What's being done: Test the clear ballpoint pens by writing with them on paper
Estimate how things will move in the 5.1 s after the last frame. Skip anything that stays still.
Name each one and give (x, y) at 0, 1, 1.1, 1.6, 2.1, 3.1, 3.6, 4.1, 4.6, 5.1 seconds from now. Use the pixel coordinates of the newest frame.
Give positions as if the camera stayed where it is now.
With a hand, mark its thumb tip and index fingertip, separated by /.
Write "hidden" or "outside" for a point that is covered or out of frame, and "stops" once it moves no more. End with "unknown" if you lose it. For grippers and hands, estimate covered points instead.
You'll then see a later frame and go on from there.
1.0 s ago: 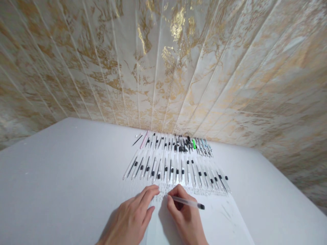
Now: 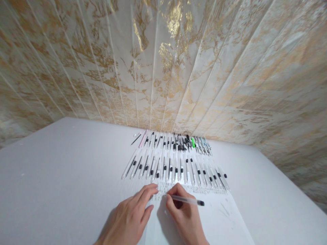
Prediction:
clear ballpoint pen with black end: (185, 199) (185, 200) (184, 200) (184, 200) (185, 200) (236, 207) (206, 159) (213, 166) (217, 187) (215, 188)
left hand: (146, 203)/(158, 193) (147, 202)/(159, 192) (147, 202)/(159, 192) (147, 203)/(159, 193) (147, 203)/(159, 193) (198, 178)/(191, 189) unknown
right hand: (167, 196)/(171, 204) (168, 196)/(172, 204) (168, 196)/(171, 204) (168, 198)/(171, 205) (168, 198)/(171, 205) (211, 194)/(202, 195) (237, 167)/(219, 167) (246, 166)/(223, 166) (241, 168)/(223, 177) (217, 185)/(201, 187)

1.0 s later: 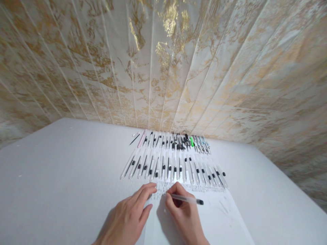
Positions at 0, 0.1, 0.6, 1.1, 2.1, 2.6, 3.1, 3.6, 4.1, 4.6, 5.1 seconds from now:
clear ballpoint pen with black end: (184, 199) (183, 199) (183, 199) (183, 199) (229, 202) (202, 158) (209, 164) (212, 184) (209, 185) (222, 140) (211, 147)
left hand: (146, 201)/(157, 192) (146, 202)/(157, 192) (146, 202)/(158, 192) (146, 203)/(157, 193) (195, 176)/(189, 188) unknown
right hand: (167, 195)/(170, 203) (166, 195)/(170, 203) (166, 197)/(169, 204) (167, 197)/(170, 204) (207, 192)/(199, 193) (233, 165)/(216, 166) (241, 164)/(220, 164) (237, 166)/(219, 175) (213, 183)/(199, 185) (218, 145)/(218, 149) (213, 145)/(215, 147)

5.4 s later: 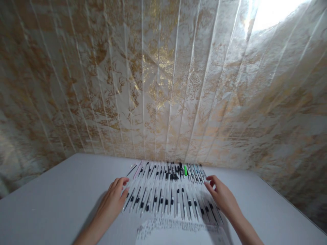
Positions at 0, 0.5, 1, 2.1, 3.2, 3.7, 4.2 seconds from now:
clear ballpoint pen: hidden hidden (123, 189) (119, 196) (104, 236) outside hidden
left hand: (129, 186)/(130, 182) (127, 187)/(130, 183) (120, 192)/(121, 189) (116, 195)/(115, 198) (99, 233)/(98, 238) outside unknown
right hand: (206, 182)/(206, 181) (205, 198)/(203, 200) (207, 200)/(204, 199) (235, 213)/(228, 205) outside/(159, 237) outside (193, 224)/(188, 229)

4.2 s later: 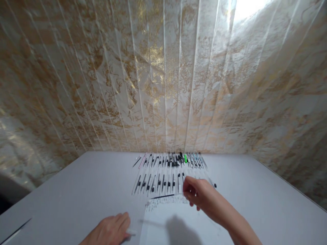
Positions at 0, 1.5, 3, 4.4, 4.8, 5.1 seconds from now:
clear ballpoint pen: hidden (164, 205) (157, 189) (161, 193) stops
thin black ink refill: (167, 195) (179, 197) hidden hidden hidden hidden
small black pen end cap: hidden (140, 205) (165, 182) hidden hidden hidden
right hand: (189, 194)/(185, 197) (189, 195)/(192, 199) (168, 187)/(165, 185) (166, 189)/(171, 198) (166, 190)/(169, 201) (166, 187)/(170, 201)

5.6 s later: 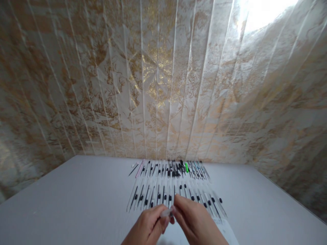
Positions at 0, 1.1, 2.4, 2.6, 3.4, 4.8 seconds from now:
clear ballpoint pen: (167, 213) (167, 213) (174, 227) (172, 229) (170, 228) (176, 227)
small black pen end cap: hidden hidden (192, 234) (192, 238) (192, 240) outside
left hand: (172, 213)/(167, 230) (169, 212)/(170, 224) (147, 223)/(152, 219) (145, 223)/(150, 211) (146, 229)/(152, 227) (146, 226)/(152, 221)
right hand: (172, 206)/(175, 220) (170, 200)/(179, 216) (164, 228)/(164, 230) (162, 231)/(165, 236) (162, 232)/(164, 239) (165, 224)/(166, 228)

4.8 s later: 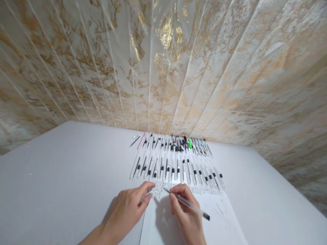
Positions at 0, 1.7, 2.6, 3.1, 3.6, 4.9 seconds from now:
clear ballpoint pen: (188, 204) (214, 149) stops
clear ballpoint pen: (133, 167) (133, 167) (136, 156) (131, 159) hidden (204, 182)
left hand: (149, 194)/(154, 189) (128, 150)/(127, 145) (132, 164)/(139, 161) (124, 163)/(128, 161) unknown
right hand: (170, 195)/(170, 198) (212, 148)/(212, 149) (229, 160)/(225, 159) unknown

